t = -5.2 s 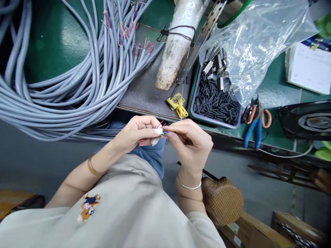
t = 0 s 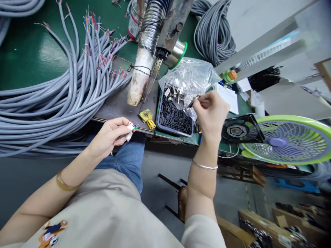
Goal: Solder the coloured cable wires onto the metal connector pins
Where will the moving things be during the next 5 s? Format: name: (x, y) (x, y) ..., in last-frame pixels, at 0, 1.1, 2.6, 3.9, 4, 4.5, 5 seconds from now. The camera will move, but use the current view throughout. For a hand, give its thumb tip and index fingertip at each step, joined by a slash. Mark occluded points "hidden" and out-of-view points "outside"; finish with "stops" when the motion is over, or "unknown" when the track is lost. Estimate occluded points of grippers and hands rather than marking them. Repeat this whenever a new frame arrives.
grey cable with coloured wire ends: (132, 128) (137, 127) (141, 117) stops
metal multi-pin connector: (195, 101) (151, 122) (150, 116) (150, 117) (149, 118) (146, 118) (146, 116)
left hand: (164, 128)/(159, 130) (167, 127)/(163, 129) (168, 117)/(164, 120) (166, 119)/(164, 121) stops
right hand: (221, 101)/(224, 103) (178, 130)/(178, 129) (175, 124)/(175, 128) (172, 123)/(173, 126) (172, 124)/(173, 127) (175, 123)/(176, 126) (172, 123)/(173, 127)

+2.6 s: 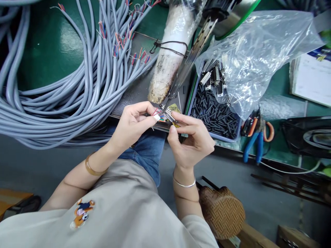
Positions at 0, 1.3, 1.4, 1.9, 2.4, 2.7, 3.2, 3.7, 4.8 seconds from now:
left hand: (190, 117)/(185, 120) (188, 119)/(185, 122) (188, 120)/(184, 123) (188, 122)/(185, 125) (186, 120)/(183, 124) (186, 120)/(184, 124) (186, 120)/(185, 125) (185, 118)/(183, 122) (186, 123)/(182, 125)
right hand: (199, 126)/(199, 132) (194, 124)/(196, 129) (194, 125)/(196, 130) (198, 124)/(200, 128) (195, 124)/(196, 129) (194, 123)/(196, 128) (195, 123)/(196, 129) (194, 121)/(196, 127) (206, 129)/(208, 124)

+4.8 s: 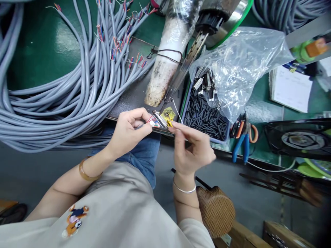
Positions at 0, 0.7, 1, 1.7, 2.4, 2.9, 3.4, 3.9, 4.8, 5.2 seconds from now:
left hand: (182, 125)/(178, 127) (185, 120)/(181, 124) (185, 120)/(180, 124) (184, 123)/(178, 125) (186, 127)/(179, 126) (186, 127)/(177, 127) (186, 122)/(176, 122) stops
right hand: (202, 131)/(204, 126) (193, 126)/(195, 128) (193, 129)/(194, 133) (192, 126)/(193, 129) (192, 129)/(194, 132) (188, 129)/(189, 131) (189, 128)/(191, 133) (189, 126)/(191, 131) stops

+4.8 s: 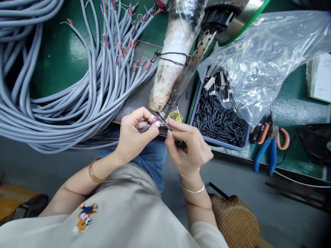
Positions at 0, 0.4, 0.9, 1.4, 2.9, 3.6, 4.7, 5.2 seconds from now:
grey cable with coloured wire ends: (157, 123) (156, 123) (156, 122) (158, 121) (156, 125) (157, 123) (157, 126) (154, 129)

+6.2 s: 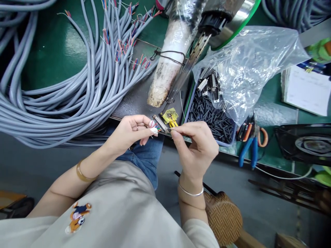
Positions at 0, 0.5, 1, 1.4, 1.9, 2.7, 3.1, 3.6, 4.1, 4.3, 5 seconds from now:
grey cable with coloured wire ends: (155, 129) (155, 135) (153, 125) (155, 119) (156, 122) (155, 124) (151, 127) (152, 126) (154, 124) (154, 124) (157, 118)
metal multi-pin connector: (161, 124) (160, 130) (159, 121) (160, 117) (160, 118) (159, 120) (157, 122) (156, 122) (159, 118) (159, 117) (162, 115)
thin solder wire: (183, 110) (175, 113) (179, 114) (181, 109) (180, 110) (179, 111) (178, 113) (175, 113) (176, 111) (176, 111) (178, 107)
left hand: (191, 132)/(182, 130) (193, 139)/(182, 136) (185, 128)/(178, 126) (187, 122)/(180, 121) (188, 126)/(181, 124) (188, 128)/(182, 125) (186, 129)/(178, 127) (185, 128)/(178, 127) (188, 125)/(179, 124) (187, 126)/(178, 124) (186, 121)/(181, 118)
right hand: (199, 130)/(198, 131) (199, 133)/(198, 134) (190, 135)/(192, 138) (192, 129)/(194, 133) (193, 131)/(194, 134) (193, 131)/(193, 135) (191, 134)/(191, 135) (191, 132)/(190, 134) (193, 131)/(193, 135) (193, 131)/(193, 134) (195, 125)/(195, 129)

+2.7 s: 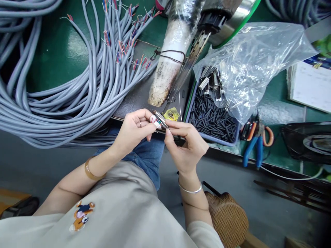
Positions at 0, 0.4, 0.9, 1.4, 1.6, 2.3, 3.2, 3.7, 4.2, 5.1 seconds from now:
grey cable with coloured wire ends: (157, 124) (153, 127) (153, 126) (156, 123) (156, 123) (158, 118) (158, 118) (157, 119) (158, 133) (150, 135)
metal multi-pin connector: (161, 120) (158, 122) (158, 121) (160, 118) (160, 117) (164, 115) (163, 116) (163, 116) (166, 132) (162, 133)
thin solder wire: (180, 110) (179, 113) (177, 113) (177, 111) (177, 110) (180, 106) (180, 107) (177, 108) (177, 112) (176, 120)
left hand: (189, 127)/(183, 125) (187, 129)/(180, 127) (187, 128)/(179, 127) (189, 125)/(180, 123) (189, 126)/(180, 123) (188, 121)/(182, 118) (189, 120)/(182, 117) (188, 121)/(181, 118) (194, 139)/(185, 134) (184, 143)/(178, 137)
right hand: (195, 131)/(195, 134) (192, 133)/(192, 134) (192, 132)/(192, 133) (194, 131)/(194, 135) (194, 130)/(194, 134) (196, 125)/(197, 128) (195, 124)/(196, 128) (195, 126)/(194, 130) unknown

